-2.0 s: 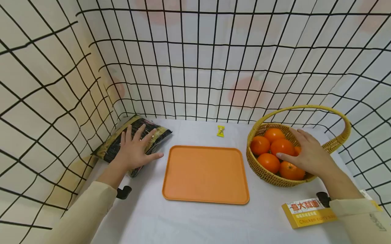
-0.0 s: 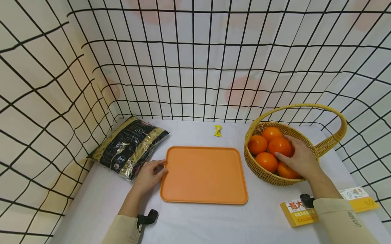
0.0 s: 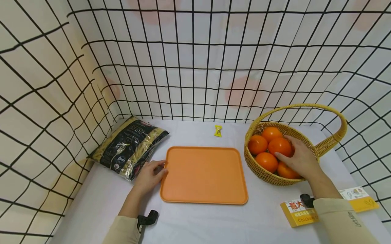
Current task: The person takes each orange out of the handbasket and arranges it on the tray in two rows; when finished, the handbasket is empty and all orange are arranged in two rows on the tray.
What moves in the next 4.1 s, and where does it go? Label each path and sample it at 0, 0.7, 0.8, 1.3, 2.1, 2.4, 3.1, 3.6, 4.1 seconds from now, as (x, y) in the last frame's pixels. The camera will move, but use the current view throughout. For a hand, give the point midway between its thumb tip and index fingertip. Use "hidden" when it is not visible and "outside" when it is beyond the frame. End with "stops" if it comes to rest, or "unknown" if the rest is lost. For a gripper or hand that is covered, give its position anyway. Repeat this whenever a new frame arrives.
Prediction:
orange: (280, 147) (280, 148) (280, 148) (281, 147) (284, 146) (282, 148) (261, 153) (237, 157) (220, 161)
right hand: (281, 144) (281, 144) (281, 144) (282, 143) (286, 140) (283, 143) (262, 150) (236, 154) (219, 159)

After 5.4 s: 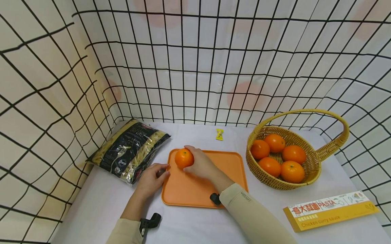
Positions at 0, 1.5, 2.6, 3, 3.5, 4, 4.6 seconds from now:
orange: (184, 159) (176, 153) stops
right hand: (187, 157) (179, 150) (183, 149) (191, 150) (208, 157) (230, 162) (267, 164)

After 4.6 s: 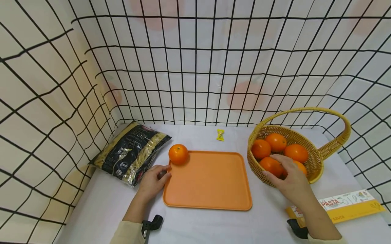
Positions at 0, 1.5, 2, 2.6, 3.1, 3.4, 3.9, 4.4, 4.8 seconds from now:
orange: (299, 169) (299, 169) (299, 169) (296, 171) (295, 172) (296, 171) (298, 167) (292, 161) (277, 161)
right hand: (268, 163) (293, 167) (292, 167) (293, 168) (293, 167) (295, 167) (298, 162) (291, 159) (277, 160)

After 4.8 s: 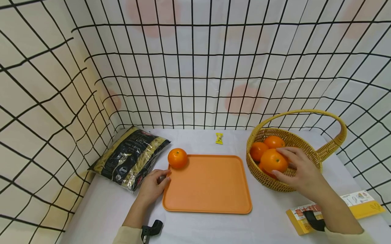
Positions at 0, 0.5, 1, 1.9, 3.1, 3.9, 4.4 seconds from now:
orange: (274, 162) (251, 163) (230, 161) (208, 155) (207, 156) (208, 159) (206, 159)
right hand: (275, 161) (252, 164) (232, 160) (211, 152) (211, 152) (211, 156) (210, 157)

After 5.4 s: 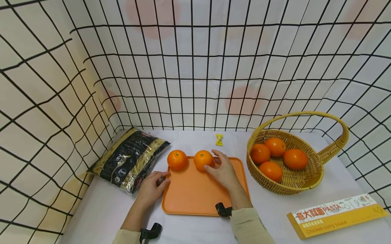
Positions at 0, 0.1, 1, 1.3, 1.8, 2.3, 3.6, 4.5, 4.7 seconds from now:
right hand: (211, 158) (211, 158) (216, 154) (220, 151) (226, 151) (242, 149) (272, 165) stops

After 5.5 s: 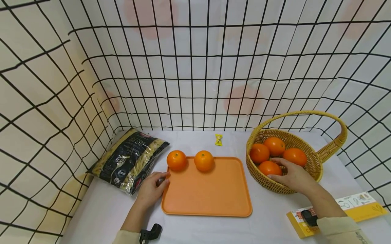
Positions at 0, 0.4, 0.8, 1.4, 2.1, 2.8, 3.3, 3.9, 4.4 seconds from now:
orange: (270, 170) (270, 170) (271, 170) (272, 168) (275, 160) (260, 164) (243, 166) (232, 163) (229, 160)
right hand: (270, 168) (270, 169) (271, 169) (273, 164) (280, 157) (264, 164) (247, 164) (235, 161) (231, 158)

